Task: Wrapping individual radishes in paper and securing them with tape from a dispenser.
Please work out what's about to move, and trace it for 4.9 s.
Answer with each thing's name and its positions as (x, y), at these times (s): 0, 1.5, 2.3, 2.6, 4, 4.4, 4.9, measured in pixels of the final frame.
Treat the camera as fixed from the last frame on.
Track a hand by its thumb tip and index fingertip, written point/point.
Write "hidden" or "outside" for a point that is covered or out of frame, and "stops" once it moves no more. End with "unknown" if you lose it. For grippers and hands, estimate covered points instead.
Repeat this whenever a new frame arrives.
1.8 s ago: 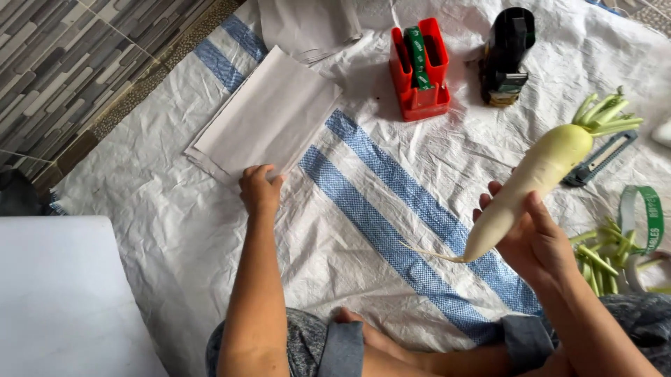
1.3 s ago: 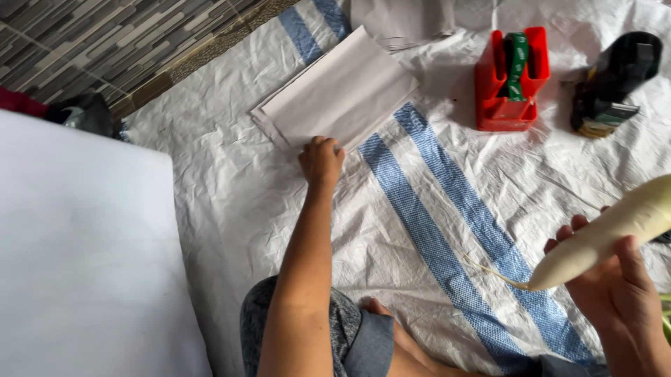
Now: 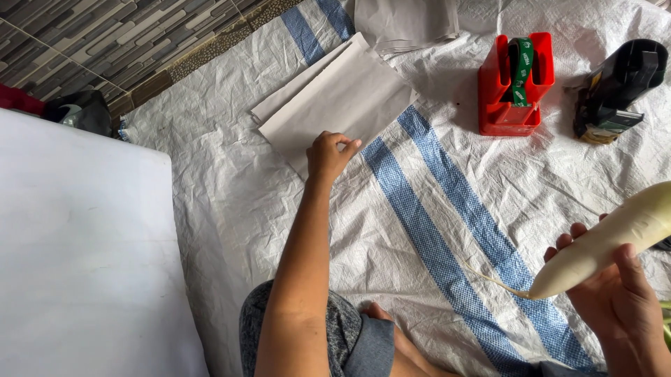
white radish with green stalks: (610, 239) outside (496, 246) (473, 254) (463, 245) (474, 237) (482, 234)
sheet of wrapping paper: (338, 108) (504, 219) (518, 232) (518, 232) (518, 232) (520, 225) (520, 220)
left hand: (360, 143)/(349, 148) (499, 283)/(501, 289) (396, 288)/(393, 269) (400, 272)/(396, 255) (430, 255)/(427, 254) (462, 259)/(462, 270) (478, 238)/(470, 243)
right hand: (626, 246)/(598, 221) outside (512, 273)/(508, 234) (489, 276)/(482, 237) (475, 275)/(474, 234) (504, 282)/(504, 238) (513, 273)/(513, 255)

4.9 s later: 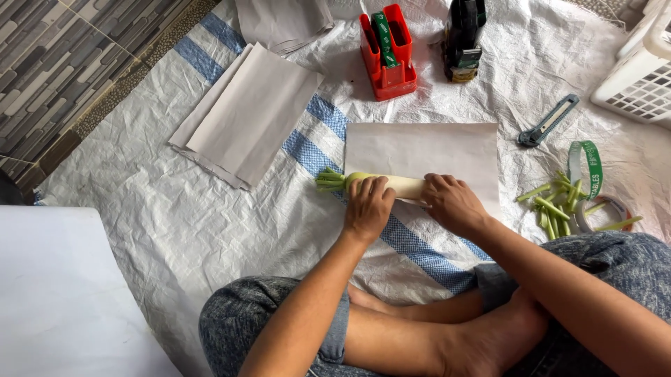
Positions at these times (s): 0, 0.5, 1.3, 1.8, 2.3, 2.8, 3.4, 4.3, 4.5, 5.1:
white radish with green stalks: (396, 186) (394, 180) (398, 173) (398, 170) (397, 168) (399, 154) (397, 147) (380, 158) (413, 169) (508, 156)
sheet of wrapping paper: (421, 165) (424, 160) (431, 161) (429, 159) (428, 160) (430, 145) (427, 143) (406, 191) (424, 216) (473, 179)
left hand: (392, 190)/(387, 195) (408, 191)/(407, 188) (415, 180)/(415, 166) (420, 178)/(424, 159) (398, 180)/(397, 149) (408, 159)/(394, 148) (401, 142)/(393, 132) (371, 137)/(382, 133) (404, 176)/(438, 164) (422, 163)/(419, 154)
right hand: (431, 211)/(427, 197) (440, 192)/(436, 187) (418, 211)/(420, 174) (430, 194)/(427, 163) (426, 187)/(426, 159) (406, 178)/(414, 150) (404, 174)/(416, 146) (480, 132)/(472, 146) (518, 124)/(465, 125) (501, 163)/(506, 119)

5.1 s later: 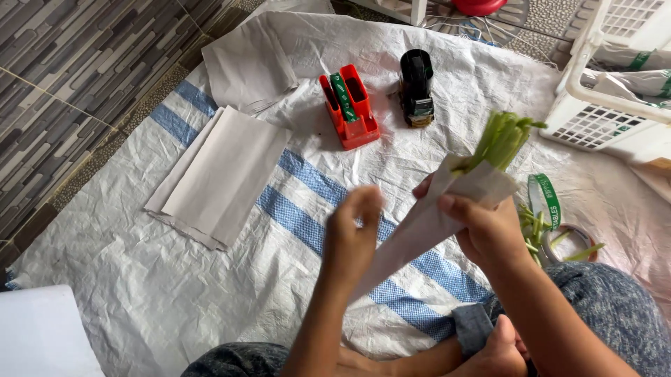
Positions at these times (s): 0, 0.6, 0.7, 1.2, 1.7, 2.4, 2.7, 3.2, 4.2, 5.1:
white radish with green stalks: (453, 201) (467, 199) (468, 199) (499, 269) (477, 218) (478, 251) (464, 242) (511, 181) (518, 206) (461, 234)
sheet of wrapping paper: (430, 222) (440, 212) (444, 212) (468, 299) (458, 230) (464, 284) (451, 272) (476, 198) (501, 236) (457, 260)
left hand: (381, 210)/(379, 200) (445, 207)/(427, 184) (456, 231)/(428, 205) (452, 351)/(478, 317) (490, 283)/(446, 224) (462, 325)/(475, 297) (447, 321)/(479, 287) (461, 269)/(446, 226) (432, 352)/(443, 360) (443, 339)/(474, 316)
right hand: (446, 209)/(448, 167) (460, 181)/(465, 171) (458, 188)/(461, 170) (519, 287)/(499, 264) (478, 197)/(490, 191) (510, 208)/(475, 198) (508, 275)/(418, 191) (478, 198)/(506, 158) (542, 217)/(495, 169) (529, 162)/(478, 178)

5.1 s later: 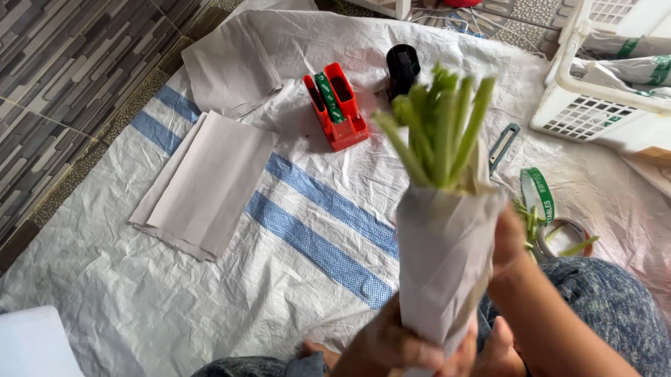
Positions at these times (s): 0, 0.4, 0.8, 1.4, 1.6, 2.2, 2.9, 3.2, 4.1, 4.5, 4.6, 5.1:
white radish with green stalks: (446, 246) (461, 250) (474, 186) (449, 199) (453, 203) (498, 245) (464, 210) (438, 218) (417, 225) (412, 139) (402, 131) (371, 101)
sheet of wrapping paper: (442, 274) (456, 276) (456, 207) (431, 218) (435, 226) (478, 273) (437, 235) (407, 243) (415, 255) (419, 166) (412, 155) (389, 119)
left hand: (431, 357)/(463, 331) (458, 348)/(421, 274) (411, 256)/(377, 217) (426, 240)/(397, 205) (430, 268)/(406, 224) (454, 347)/(471, 311) (517, 328)/(519, 310) (443, 256)/(451, 229) (438, 282)/(436, 277) (384, 201)/(373, 186) (370, 184)/(360, 172) (350, 130)/(340, 125)
right hand: (513, 168)/(461, 188) (482, 247)/(421, 223) (448, 213)/(447, 174) (427, 214)/(426, 182) (439, 220)/(423, 178) (536, 267)/(476, 224) (478, 180)/(487, 151) (465, 174)/(470, 167) (401, 268)/(382, 246) (400, 162)/(398, 154) (389, 151)/(390, 146) (365, 117)/(371, 112)

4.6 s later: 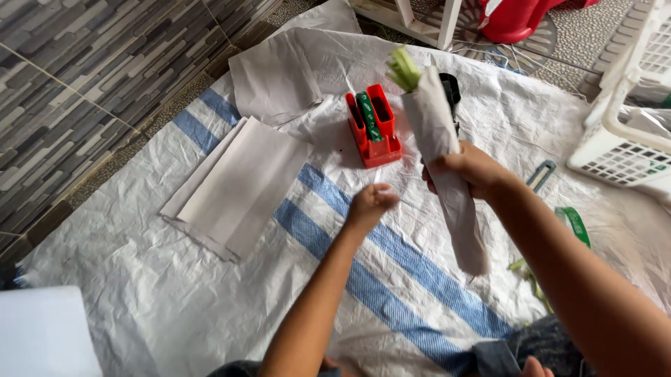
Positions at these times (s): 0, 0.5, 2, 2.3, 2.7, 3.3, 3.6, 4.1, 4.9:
white radish with green stalks: (440, 149) (407, 117) (422, 154) (418, 160) (448, 169) (411, 152) (410, 148) (411, 146) (406, 140)
sheet of wrapping paper: (449, 174) (424, 136) (437, 179) (436, 182) (465, 171) (433, 151) (432, 147) (432, 145) (425, 142)
strip of green printed tape: hidden (374, 128) (381, 144) (378, 149) (363, 136) (365, 136) (366, 139) (373, 145) (377, 139)
left hand: (400, 198)/(390, 186) (381, 143)/(371, 137) (388, 156)/(390, 162) (390, 166)/(388, 167) (368, 157)/(369, 159) (370, 156)/(371, 163) (373, 158)/(373, 166) (379, 170)/(379, 169) (386, 163)/(368, 155)
right hand: (426, 167)/(426, 163) (400, 132)/(405, 128) (418, 170)/(417, 175) (414, 175)/(413, 178) (473, 182)/(456, 175) (416, 164)/(419, 159) (420, 162)/(421, 156) (421, 157)/(423, 153) (424, 155)/(426, 153)

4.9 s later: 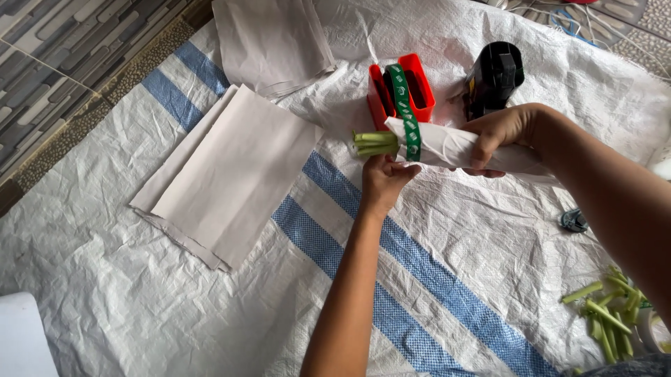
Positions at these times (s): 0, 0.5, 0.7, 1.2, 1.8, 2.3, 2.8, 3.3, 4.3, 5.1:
white radish with green stalks: (456, 147) (472, 184) (483, 198) (483, 199) (480, 227) (511, 326) outside outside outside outside
sheet of wrapping paper: (482, 152) (493, 185) (507, 200) (515, 200) (513, 228) (530, 328) outside outside outside outside
strip of green printed tape: (412, 136) (422, 161) (428, 172) (421, 175) (428, 203) (456, 356) outside outside outside outside
left hand: (422, 168)/(398, 156) (406, 154)/(403, 131) (392, 145)/(392, 144) (416, 138)/(415, 146) (433, 171)/(431, 170) (464, 324)/(463, 310) outside outside outside outside
right hand: (480, 170)/(480, 165) (502, 203)/(478, 200) (509, 215)/(482, 209) (504, 213)/(474, 207) (520, 247)/(482, 227) (585, 343)/(552, 294) outside outside outside outside/(474, 357)

